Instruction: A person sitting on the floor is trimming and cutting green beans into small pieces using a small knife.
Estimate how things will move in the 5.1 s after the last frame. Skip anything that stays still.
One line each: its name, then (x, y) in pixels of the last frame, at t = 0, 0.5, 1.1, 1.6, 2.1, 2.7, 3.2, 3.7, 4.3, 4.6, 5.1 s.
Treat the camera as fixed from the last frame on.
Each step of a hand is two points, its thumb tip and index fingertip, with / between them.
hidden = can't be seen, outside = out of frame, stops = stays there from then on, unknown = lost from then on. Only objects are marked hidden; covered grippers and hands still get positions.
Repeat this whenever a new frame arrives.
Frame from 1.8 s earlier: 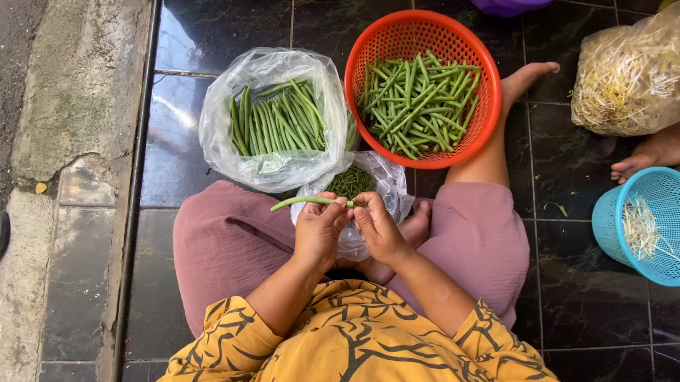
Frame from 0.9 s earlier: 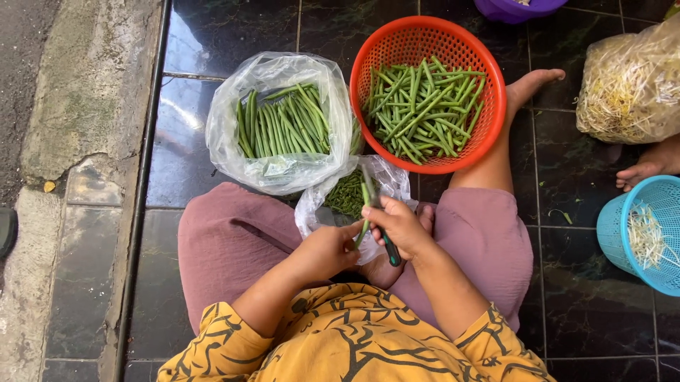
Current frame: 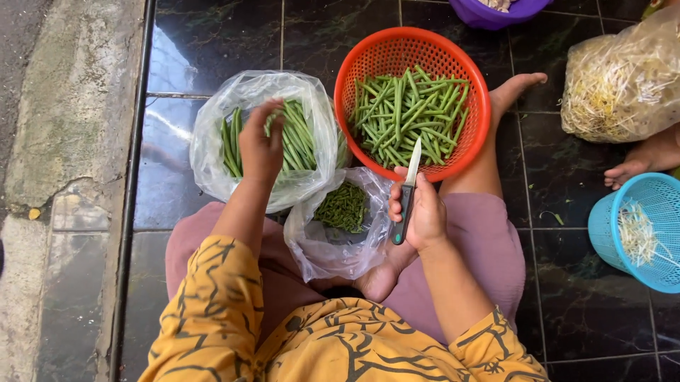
small knife with black and green handle: (407, 193) (363, 207) (357, 208) (366, 222) (376, 226) (366, 237) (356, 219) (352, 221) (352, 228) (354, 232) (367, 214)
green bean: hidden (340, 209) (343, 219) (348, 218) (325, 215) (289, 208) (298, 205) (296, 212) (305, 209) (329, 225) (337, 235)
left hand: (280, 116)/(281, 108) (350, 204)/(345, 202) (354, 209)/(349, 217) (355, 213)/(351, 216) (333, 207)/(335, 202) (258, 179)/(258, 177) (344, 212)/(337, 201) (338, 212)/(336, 211) (341, 222)/(331, 205) (344, 263)/(350, 230) (342, 279)/(350, 242)
right hand: (422, 173)/(398, 168) (365, 218)/(358, 186) (364, 212)/(356, 210) (368, 201)/(359, 214) (375, 196)/(361, 212) (367, 222)/(352, 206) (362, 223)/(348, 215) (354, 232)/(348, 213) (356, 233)/(348, 227) (363, 229)/(354, 233) (369, 216)/(362, 208)

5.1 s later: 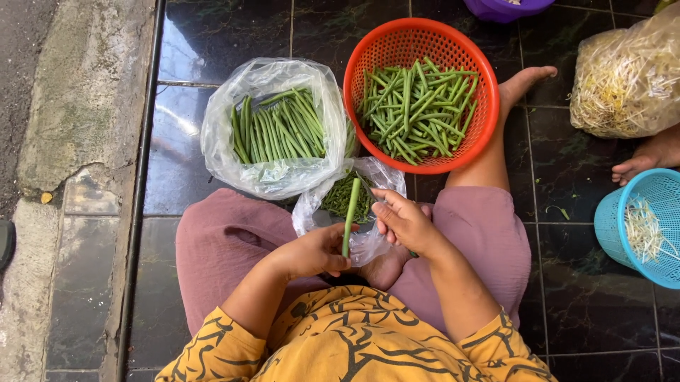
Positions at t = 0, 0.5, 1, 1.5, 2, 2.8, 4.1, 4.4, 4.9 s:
small knife with black and green handle: (375, 202) (447, 153) (426, 180) (386, 177) (373, 183) (386, 199) (363, 220) (369, 218) (370, 202)
green bean: (350, 218) (405, 121) stops
green bean: hidden hidden hidden (341, 155) (355, 191) (363, 201) (316, 187) (314, 186) (320, 188)
left hand: (349, 266)/(357, 230) (305, 152)/(307, 134) (302, 146)/(305, 148) (330, 162)/(337, 153) (343, 194)/(354, 191) (360, 214)/(359, 194) (292, 169)/(293, 168) (290, 170)/(293, 171) (346, 192)/(341, 188)
right hand: (377, 204)/(370, 196) (454, 127)/(443, 135) (424, 161)/(420, 163) (392, 189)/(384, 153) (380, 195)/(370, 175) (389, 181)/(381, 197) (365, 223)/(353, 203) (370, 229)/(356, 203) (376, 208)/(361, 197)

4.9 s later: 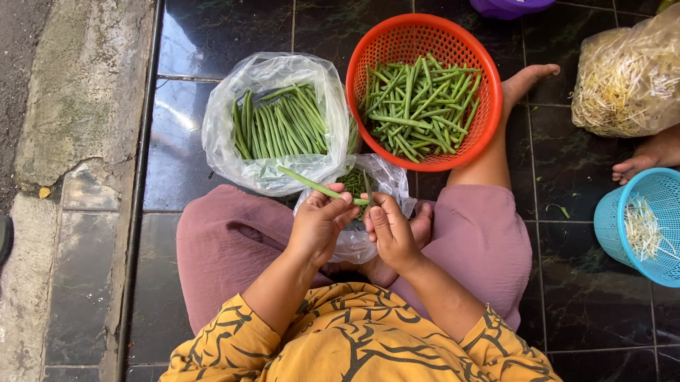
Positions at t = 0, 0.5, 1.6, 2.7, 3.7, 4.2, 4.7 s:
small knife with black and green handle: (371, 202) (363, 205) (393, 180) (429, 180) (371, 178) (374, 188) (390, 205)
green bean: (321, 188) (314, 189) (360, 202) (398, 124) stops
green bean: hidden hidden hidden hidden (359, 180) (367, 191) (370, 201)
left hand: (347, 192)/(341, 188) (347, 195)/(336, 192) (345, 228)/(349, 214) (286, 130)/(271, 128) (360, 181)/(363, 180) (368, 186)/(367, 195) (367, 196)/(367, 198)
right hand: (377, 208)/(362, 197) (366, 216)/(360, 196) (403, 182)/(390, 177) (429, 160)/(420, 160) (382, 201)/(372, 175) (380, 191)/(373, 190) (394, 179)/(384, 199)

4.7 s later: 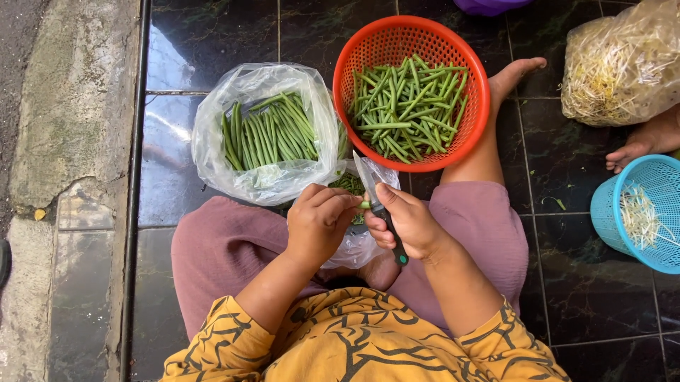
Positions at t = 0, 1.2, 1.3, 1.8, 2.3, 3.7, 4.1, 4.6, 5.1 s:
small knife with black and green handle: (379, 207) (353, 199) (353, 200) (351, 200) (357, 205) (363, 214) (361, 210) (371, 199) (382, 187)
green bean: (359, 205) (309, 191) (308, 194) (314, 205) (331, 213) (334, 209) (332, 198) (343, 198) (350, 212)
left hand: (355, 199)/(355, 201) (334, 195)/(322, 191) (333, 195)/(322, 192) (344, 202)/(333, 205) (352, 211)/(346, 216) (356, 214)/(351, 215) (353, 209)/(327, 186) (341, 215)/(344, 200) (342, 224)/(350, 213)
right hand: (382, 181)/(373, 202) (358, 206)/(349, 197) (355, 208)/(348, 197) (356, 204)/(347, 203) (362, 197)/(354, 212) (364, 197)/(356, 215) (365, 199)/(355, 215) (350, 223)/(354, 232) (385, 188)/(378, 169)

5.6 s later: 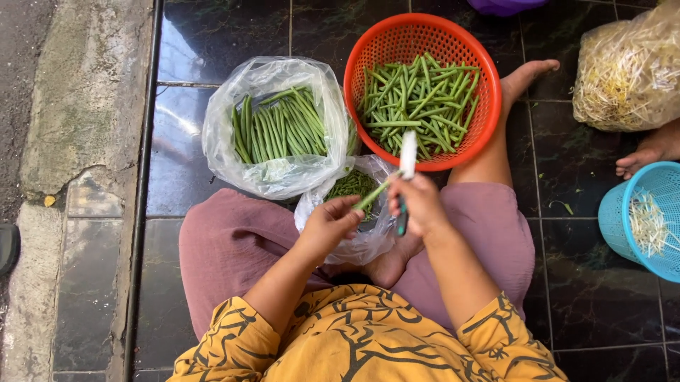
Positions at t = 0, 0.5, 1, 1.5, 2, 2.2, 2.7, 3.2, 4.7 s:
small knife with black and green handle: (405, 183) (424, 185) (413, 189) (397, 199) (373, 189) (373, 189) (375, 195) (384, 214) (364, 195)
green bean: hidden hidden hidden (299, 126) (352, 190) (356, 193) (364, 198) (347, 184) (332, 191)
left hand: (362, 214)/(360, 200) (285, 131)/(276, 127) (282, 133)/(279, 121) (299, 132)/(296, 127) (349, 191)/(351, 187) (355, 197)/(354, 191) (361, 198)/(360, 197) (353, 191)/(347, 187) (358, 207)/(351, 202)
right hand: (391, 178)/(394, 181) (420, 167)/(407, 162) (403, 185)/(408, 149) (399, 183)/(378, 176) (375, 200)/(363, 177) (379, 199)/(364, 184) (381, 191)/(368, 198) (387, 189)/(370, 199) (369, 196)/(363, 210)

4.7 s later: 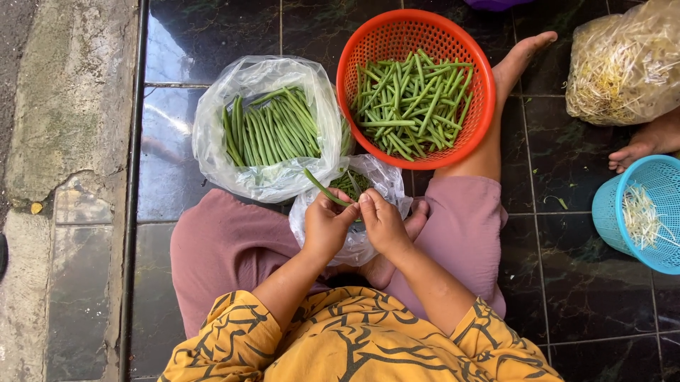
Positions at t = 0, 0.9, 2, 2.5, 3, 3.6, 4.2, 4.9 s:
small knife with black and green handle: (360, 195) (389, 195) (412, 175) (411, 182) (410, 187) (398, 187) (386, 185) (367, 197)
green bean: (327, 191) (338, 201) (385, 159) hidden hidden hidden hidden hidden
green bean: hidden hidden hidden hidden hidden (296, 151) (357, 190) (355, 198)
left hand: (354, 207)/(347, 203) (354, 236)/(350, 208) (348, 194)/(342, 182) (287, 132)/(272, 139) (296, 135)/(292, 128) (297, 151)/(290, 141) (351, 207)/(347, 199) (355, 205)/(351, 197)
right hand: (364, 196)/(360, 210) (390, 183)/(383, 196) (404, 149)/(400, 159) (409, 161)/(399, 161) (407, 166)/(399, 165) (410, 169)/(382, 166) (393, 195)/(382, 169) (376, 205)/(360, 195)

